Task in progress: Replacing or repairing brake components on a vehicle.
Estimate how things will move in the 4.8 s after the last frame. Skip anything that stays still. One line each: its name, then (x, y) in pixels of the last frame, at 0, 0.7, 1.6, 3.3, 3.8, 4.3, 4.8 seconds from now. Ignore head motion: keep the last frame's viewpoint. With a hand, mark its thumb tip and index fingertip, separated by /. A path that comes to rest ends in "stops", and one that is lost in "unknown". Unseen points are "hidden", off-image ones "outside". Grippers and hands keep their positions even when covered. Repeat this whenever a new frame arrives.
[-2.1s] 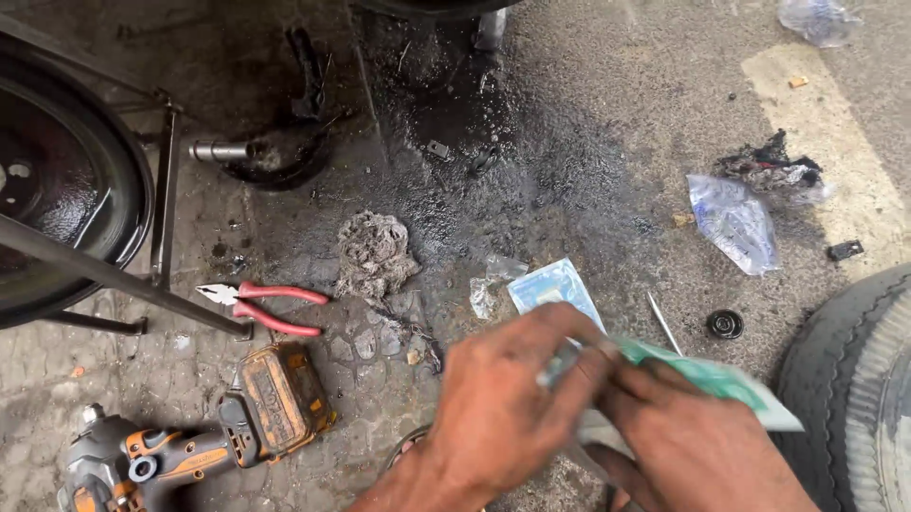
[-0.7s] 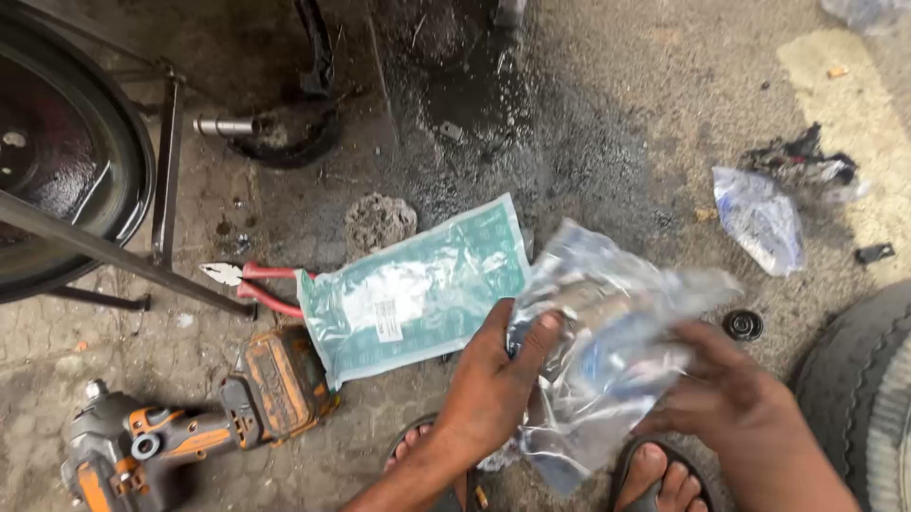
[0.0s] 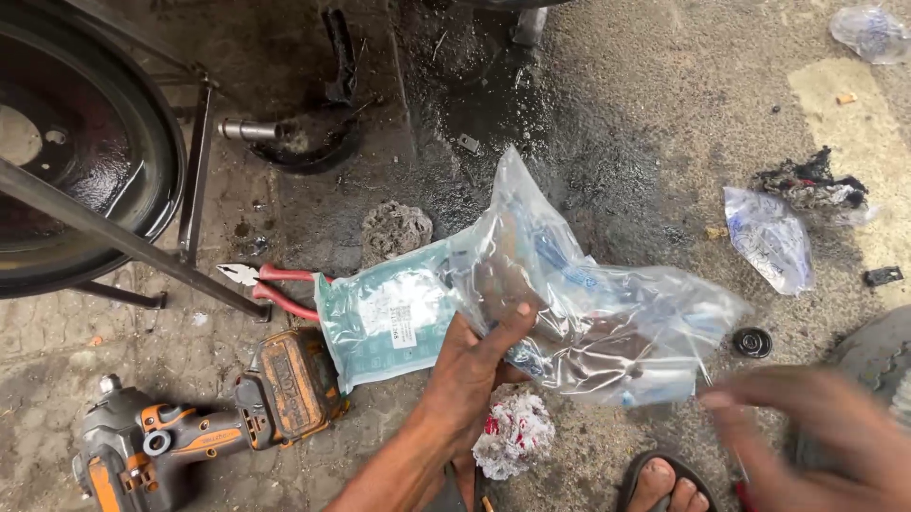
large clear plastic bag: (584, 306) (617, 356) (608, 373) (391, 245) stops
curved tan brake shoe: hidden hidden (751, 466) (572, 271) stops
curved brown brake shoe: (591, 346) (623, 391) hidden hidden hidden hidden hidden
left hand: (527, 313)/(512, 297) (542, 335)/(539, 328) (471, 306)/(497, 311) (469, 292)/(469, 275) unknown
right hand: (718, 408)/(722, 383) (664, 429)/(663, 386) (869, 433)/(834, 431) outside outside outside outside

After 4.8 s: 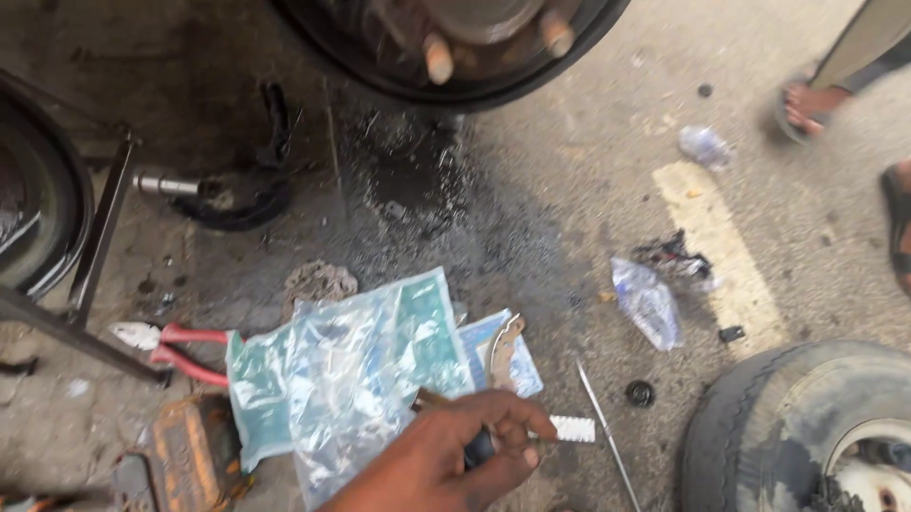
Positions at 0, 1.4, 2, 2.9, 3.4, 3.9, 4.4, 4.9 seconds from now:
blue brake fluid bottle: hidden (502, 424) (483, 349) (482, 337) (473, 354) (488, 383) (602, 329) (615, 245)
small round bottle cap: hidden (605, 444) (569, 425) (559, 425) (590, 395) (609, 354) stops
wheel cylinder piston with black rubber seal: (478, 449) hidden hidden hidden hidden hidden hidden (425, 421)
left hand: (532, 456)/(541, 441) (448, 461)/(479, 375) (410, 359)/(484, 311) (416, 344)/(503, 305) (453, 400)/(461, 297) (489, 438)/(473, 335) (492, 433)/(482, 337) (446, 418)/(432, 406)
right hand: (810, 436)/(805, 402) (606, 468)/(614, 402) (574, 461)/(572, 407) (561, 460)/(563, 404) (581, 421)/(593, 384) (596, 371)/(629, 336) (600, 354)/(617, 321) (637, 298)/(662, 268)

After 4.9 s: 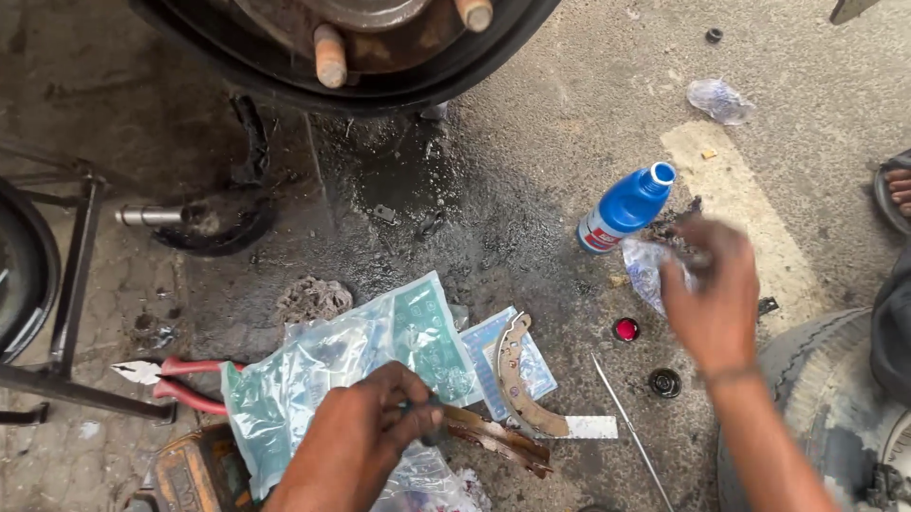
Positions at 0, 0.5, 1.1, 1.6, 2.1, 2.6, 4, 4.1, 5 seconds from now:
wheel cylinder piston with black rubber seal: (424, 420) (456, 389) (472, 387) (492, 403) (497, 399) (503, 399) (537, 406) (539, 403) (502, 383)
left hand: (445, 416)/(432, 403) (449, 375)/(434, 371) (459, 375)/(455, 388) (474, 392)/(468, 397) (483, 400)/(476, 401) (490, 402)/(480, 401) (521, 418)/(509, 404) (514, 410)/(510, 401) (488, 391)/(483, 390)
right hand: (653, 267)/(680, 230) (649, 389)/(641, 333) (535, 454)/(480, 398) (518, 440)/(505, 381) (560, 407)/(571, 355) (666, 390)/(639, 336) (543, 442)/(552, 386) (546, 446)/(554, 382) (580, 449)/(519, 381)

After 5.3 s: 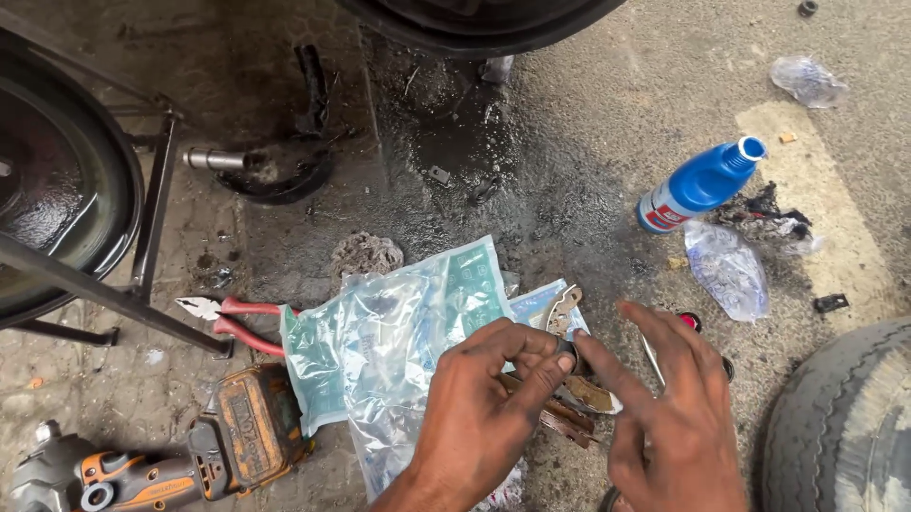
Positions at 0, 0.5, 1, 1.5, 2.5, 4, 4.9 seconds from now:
wheel cylinder piston with black rubber seal: (572, 357) (596, 367) (558, 337) (580, 365) (518, 308) (573, 336) (595, 363)
left hand: (563, 363)/(557, 357) (577, 389)/(569, 365) (535, 335)/(545, 341) (566, 374)/(566, 367) (520, 362)/(525, 338) (561, 312)/(551, 336) (592, 382)/(589, 369)
right hand: (637, 414)/(582, 338) (629, 453)/(594, 419) (604, 424)/(577, 346) (594, 422)/(578, 347) (708, 386)/(704, 319) (602, 422)/(572, 346) (652, 377)/(653, 319)

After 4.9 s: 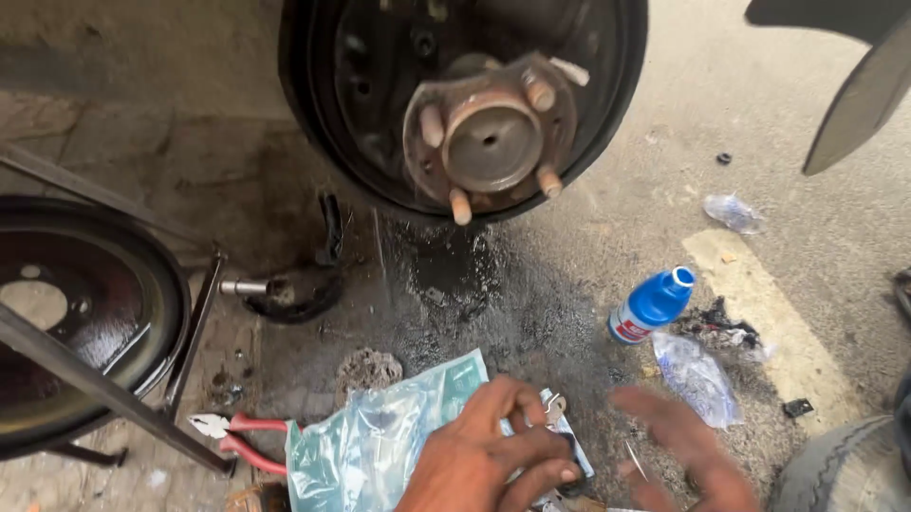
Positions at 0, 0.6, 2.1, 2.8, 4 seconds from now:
wheel cylinder piston with black rubber seal: (562, 452) (526, 468) (450, 355) (552, 280) (552, 30)
left hand: (559, 471)/(557, 459) (526, 479)/(513, 466) (477, 344)/(446, 327) (578, 225)/(562, 213) (371, 66)/(344, 1)
right hand: (626, 466)/(621, 408) (703, 466)/(667, 410) (581, 138)/(529, 29) (586, 263)/(561, 240) (535, 51)/(563, 29)

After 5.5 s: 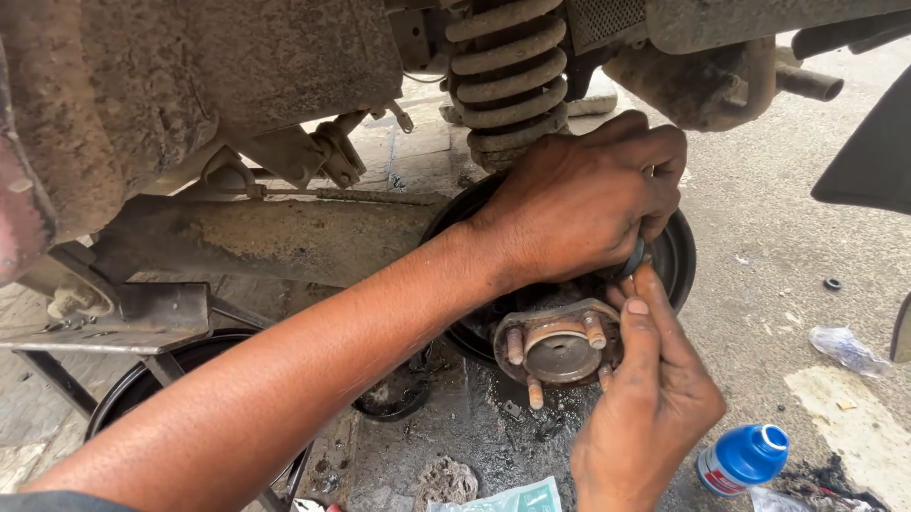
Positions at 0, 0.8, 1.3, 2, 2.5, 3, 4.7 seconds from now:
wheel cylinder piston with black rubber seal: (632, 259) (629, 270) (628, 269) (632, 274) (634, 281) (634, 280) hidden
left hand: (641, 221)/(635, 223) (633, 240)/(626, 245) (630, 199)/(661, 198) (634, 197)/(669, 194) (645, 198)/(677, 198) (644, 197)/(671, 200) outside
right hand: (634, 306)/(646, 273) (617, 304)/(628, 273) (613, 301)/(639, 267) (625, 303)/(649, 267) (630, 307)/(655, 267) (631, 304)/(650, 265) outside

